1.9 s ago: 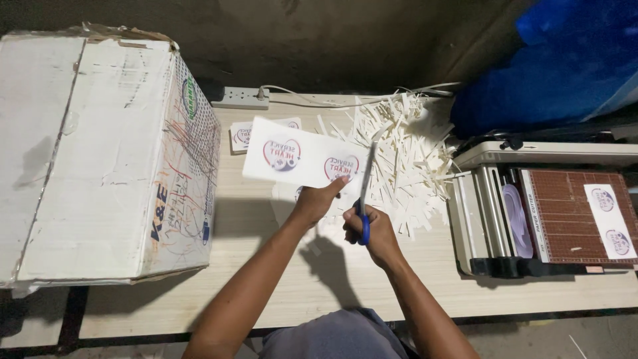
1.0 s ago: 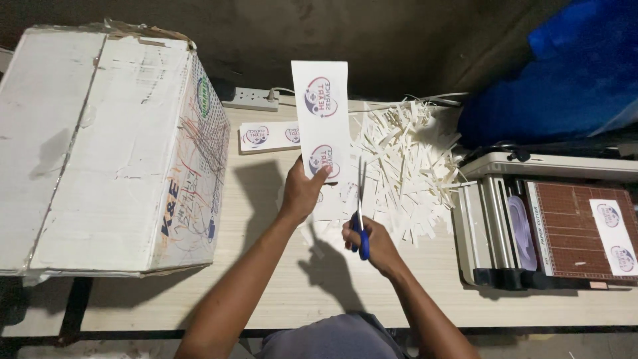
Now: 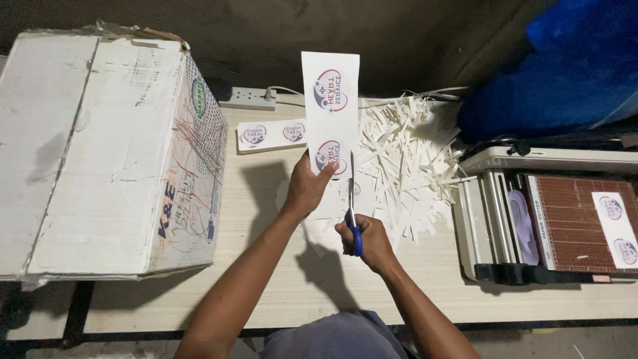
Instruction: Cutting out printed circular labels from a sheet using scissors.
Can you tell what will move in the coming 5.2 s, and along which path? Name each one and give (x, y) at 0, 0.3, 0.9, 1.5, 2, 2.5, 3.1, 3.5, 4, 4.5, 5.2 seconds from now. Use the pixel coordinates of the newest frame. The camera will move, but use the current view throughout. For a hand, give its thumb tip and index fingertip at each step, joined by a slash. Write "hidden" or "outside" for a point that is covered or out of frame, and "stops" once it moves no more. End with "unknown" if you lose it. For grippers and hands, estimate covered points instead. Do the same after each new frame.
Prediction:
blue-handled scissors: (352, 204) (356, 197) (358, 195) (365, 189) (371, 181) (372, 180) (382, 175) (405, 167) (425, 167) (370, 194) (349, 208)
white paper strip with two round logos: (331, 116) (340, 124) (341, 128) (349, 141) (353, 146) (354, 154) (361, 164) (362, 184) (349, 177) (298, 166) (302, 160)
left hand: (337, 164)/(330, 151) (341, 173)/(337, 162) (344, 176)/(340, 167) (349, 188)/(346, 176) (347, 194)/(344, 181) (349, 200)/(350, 188) (357, 210)/(355, 195) (351, 218)/(350, 201) (309, 190)/(315, 163) (338, 176)/(334, 170) (341, 167)/(339, 164)
right hand: (337, 225)/(342, 233) (340, 218)/(344, 224) (341, 214)/(346, 225) (348, 204)/(350, 211) (350, 196)/(351, 204) (351, 194)/(351, 199) (361, 189)/(357, 191) (384, 177)/(382, 182) (396, 184)/(401, 190) (354, 210)/(352, 214) (334, 228)/(337, 234)

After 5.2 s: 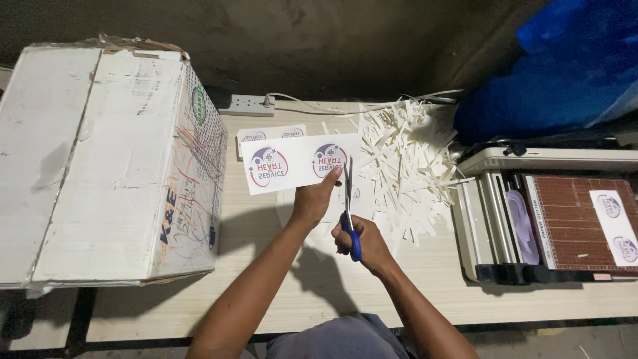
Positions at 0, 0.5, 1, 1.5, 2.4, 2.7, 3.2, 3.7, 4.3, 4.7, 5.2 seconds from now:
blue-handled scissors: (348, 210) (351, 208) (358, 201) (389, 183) (346, 220) (348, 214) (349, 213) (354, 203) (356, 200) (361, 196) (369, 192)
white paper strip with two round logos: (300, 164) (305, 163) (314, 172) (337, 167) (320, 130) (326, 132) (326, 133) (338, 141) (342, 147) (346, 154) (352, 160)
left hand: (339, 169)/(337, 167) (343, 170)/(340, 170) (349, 182)/(347, 180) (341, 208)/(359, 180) (329, 165)/(322, 150) (333, 168)/(327, 153) (335, 168)/(329, 155) (341, 178)/(339, 166) (342, 182)/(340, 169) (346, 190)/(344, 175) (350, 198)/(348, 184)
right hand: (334, 230)/(336, 236) (334, 228)/(341, 236) (340, 218)/(346, 229) (365, 200)/(367, 200) (332, 242)/(335, 246) (334, 235)/(337, 239) (334, 231)/(341, 241) (338, 222)/(343, 229) (340, 218)/(345, 226) (344, 211)/(347, 220) (349, 201)/(350, 212)

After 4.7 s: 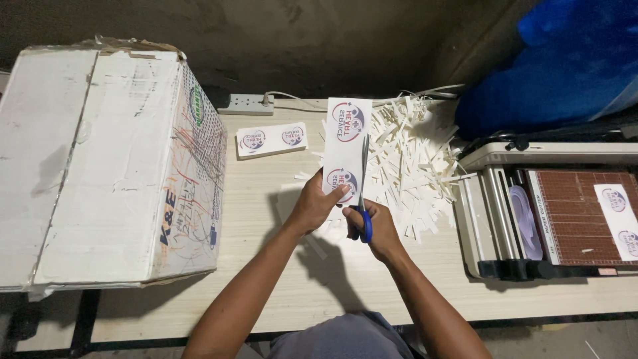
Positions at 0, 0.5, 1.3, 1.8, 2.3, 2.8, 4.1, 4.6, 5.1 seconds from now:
blue-handled scissors: (362, 193) (370, 189) (374, 182) (395, 175) (396, 183) (371, 218) stops
white paper strip with two round logos: (346, 152) (352, 157) (355, 166) (359, 187) (338, 197) (280, 165) (267, 137) stops
left hand: (346, 187)/(344, 172) (351, 196)/(349, 182) (353, 207)/(352, 189) (352, 217)/(350, 201) (308, 198)/(307, 191) (259, 178)/(258, 172) (302, 211)/(287, 189) stops
right hand: (345, 209)/(348, 218) (349, 199)/(351, 210) (355, 196)/(354, 200) (373, 188)/(374, 192) (371, 198)/(373, 201) (357, 234)/(368, 237) (361, 237)/(376, 240) (359, 237)/(374, 239) (366, 238)/(374, 238)

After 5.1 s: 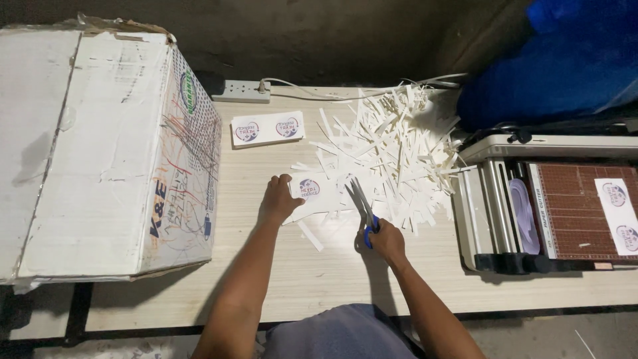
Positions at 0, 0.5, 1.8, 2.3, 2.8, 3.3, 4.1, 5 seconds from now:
blue-handled scissors: (367, 211) (368, 212) (392, 177) (389, 172) (381, 168) (341, 211) (343, 201) (357, 193)
white paper strip with two round logos: (328, 190) (330, 192) (323, 178) (329, 184) (310, 182) (281, 157) (289, 156) (310, 166)
left hand: (304, 202)/(288, 179) (305, 203)/(288, 189) (291, 158)/(294, 152) (281, 165)/(284, 160) (344, 197)/(344, 187) (321, 161)/(319, 158) (329, 160)/(328, 156) (342, 174)/(341, 167)
right hand: (366, 232)/(375, 232) (367, 233)/(376, 233) (377, 186)/(374, 183) (366, 189)/(370, 193) (357, 183)/(360, 188) (327, 233)/(331, 234) (328, 221)/(336, 230) (338, 212)/(345, 221)

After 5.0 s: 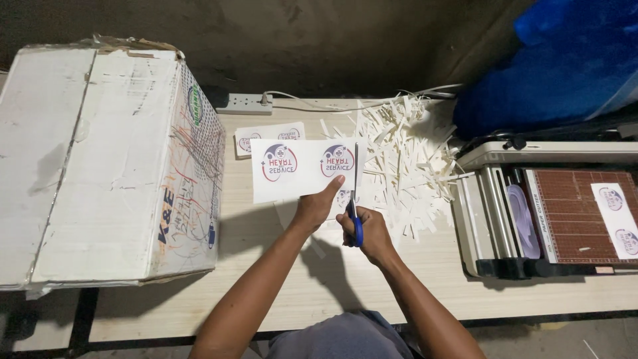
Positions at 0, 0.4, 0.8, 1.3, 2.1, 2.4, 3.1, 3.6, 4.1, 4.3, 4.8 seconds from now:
blue-handled scissors: (355, 197) (357, 199) (385, 191) (370, 191) (339, 230) (341, 225) (343, 220) (343, 217) (348, 204) (349, 204) (356, 193)
white paper strip with two round logos: (308, 169) (312, 174) (322, 170) (344, 172) (312, 153) (315, 150) (322, 160) (321, 162) (326, 166) (328, 166) (335, 172)
left hand: (341, 179)/(340, 173) (344, 187)/(340, 181) (332, 204)/(333, 201) (342, 209)/(338, 199) (319, 189)/(316, 182) (320, 187)/(318, 180) (324, 197)/(321, 189) (326, 199)/(323, 193) (332, 204)/(328, 198) (332, 204)/(329, 199) (335, 211)/(335, 204)
right hand: (337, 216)/(344, 225) (341, 216)/(347, 225) (364, 204)/(359, 209) (352, 212)/(357, 213) (330, 249)/(332, 253) (330, 245)/(333, 250) (330, 238)/(335, 244) (330, 235)/(336, 243) (332, 220)/(336, 227) (334, 220)/(339, 229) (339, 207)/(339, 213)

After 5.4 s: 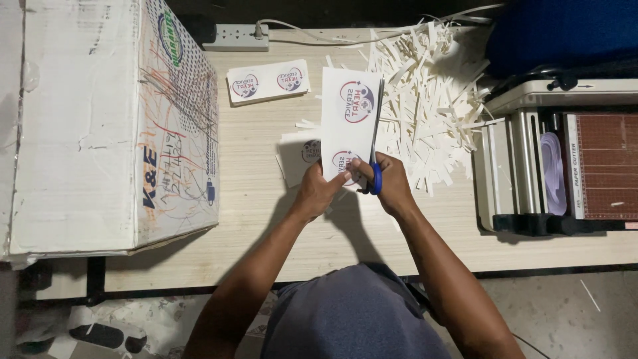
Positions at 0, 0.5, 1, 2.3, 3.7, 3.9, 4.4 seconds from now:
blue-handled scissors: (374, 143) (387, 137) (422, 121) (353, 175) (364, 159) (368, 158) (395, 139)
white paper strip with two round logos: (350, 127) (353, 133) (346, 139) (296, 127) (309, 130) (308, 128) (353, 118)
left hand: (349, 173)/(347, 163) (345, 177)/(344, 165) (307, 152)/(309, 138) (335, 136)/(332, 131) (347, 146)/(346, 144) (344, 147)/(344, 140) (351, 162)/(350, 153)
right hand: (354, 160)/(352, 163) (368, 151)/(369, 158) (394, 145)/(401, 145) (337, 198)/(342, 201) (344, 177)/(350, 187) (350, 177)/(353, 183) (368, 158)/(374, 162)

